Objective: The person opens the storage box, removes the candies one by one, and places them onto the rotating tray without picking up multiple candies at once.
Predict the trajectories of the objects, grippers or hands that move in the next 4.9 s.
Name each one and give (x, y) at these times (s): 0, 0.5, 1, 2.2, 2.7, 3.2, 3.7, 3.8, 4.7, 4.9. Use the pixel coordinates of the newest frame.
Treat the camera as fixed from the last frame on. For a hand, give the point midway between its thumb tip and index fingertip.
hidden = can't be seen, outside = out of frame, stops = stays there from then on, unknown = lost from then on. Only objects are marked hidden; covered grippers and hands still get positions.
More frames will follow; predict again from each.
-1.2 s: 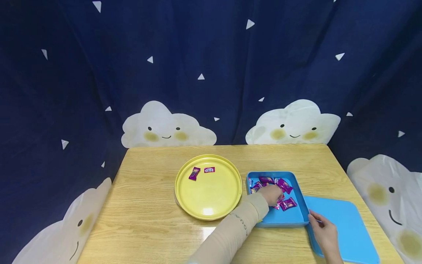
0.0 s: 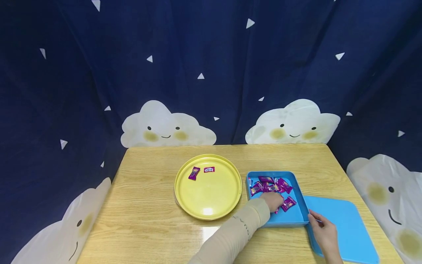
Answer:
pink and white wrapped candy: (276, 210) (276, 211) (275, 211) (265, 171) (236, 164) (225, 169) (224, 173) (224, 173) hidden hidden
left hand: (278, 208) (278, 209) (278, 210) (266, 172) (237, 165) (227, 170) (224, 174) (224, 174) (225, 162) (230, 158)

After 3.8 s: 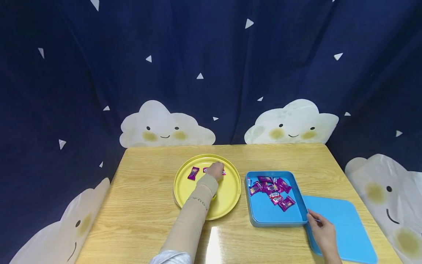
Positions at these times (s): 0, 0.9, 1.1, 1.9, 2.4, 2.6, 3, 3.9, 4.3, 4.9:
left hand: (223, 174) (224, 162) (229, 158) (272, 167) (280, 183) (281, 188) (278, 193) stops

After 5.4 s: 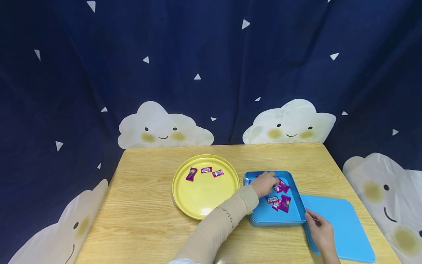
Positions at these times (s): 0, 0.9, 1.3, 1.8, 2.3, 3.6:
purple wrapped candy: (276, 180) (244, 165) (232, 170) (227, 176) (225, 178) hidden
left hand: (277, 188) (244, 171) (232, 176) (227, 180) (225, 181) (236, 163)

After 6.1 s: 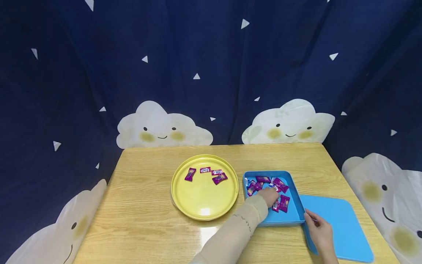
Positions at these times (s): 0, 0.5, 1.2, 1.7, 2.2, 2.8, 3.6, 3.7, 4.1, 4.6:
red, white and blue wrapped candy: hidden hidden hidden hidden (249, 171) (215, 171) hidden hidden hidden hidden

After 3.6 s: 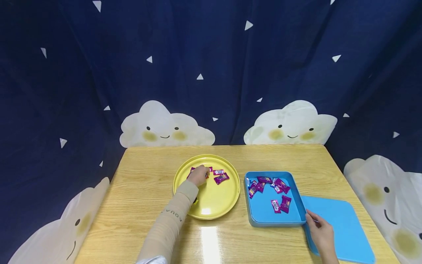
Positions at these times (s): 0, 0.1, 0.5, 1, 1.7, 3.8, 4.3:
left hand: (208, 177) (208, 177) (208, 175) (209, 176) (237, 164) (282, 209) (279, 210)

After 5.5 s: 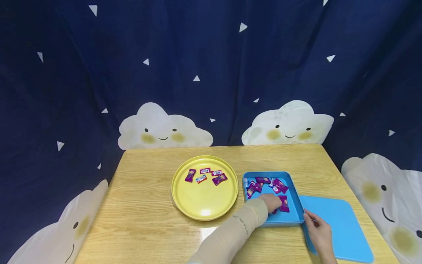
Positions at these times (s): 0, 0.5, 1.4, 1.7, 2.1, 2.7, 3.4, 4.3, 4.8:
magenta and white wrapped candy: hidden (277, 196) (231, 173) (209, 170) (189, 180) (187, 186) (188, 186) (183, 188) (183, 188)

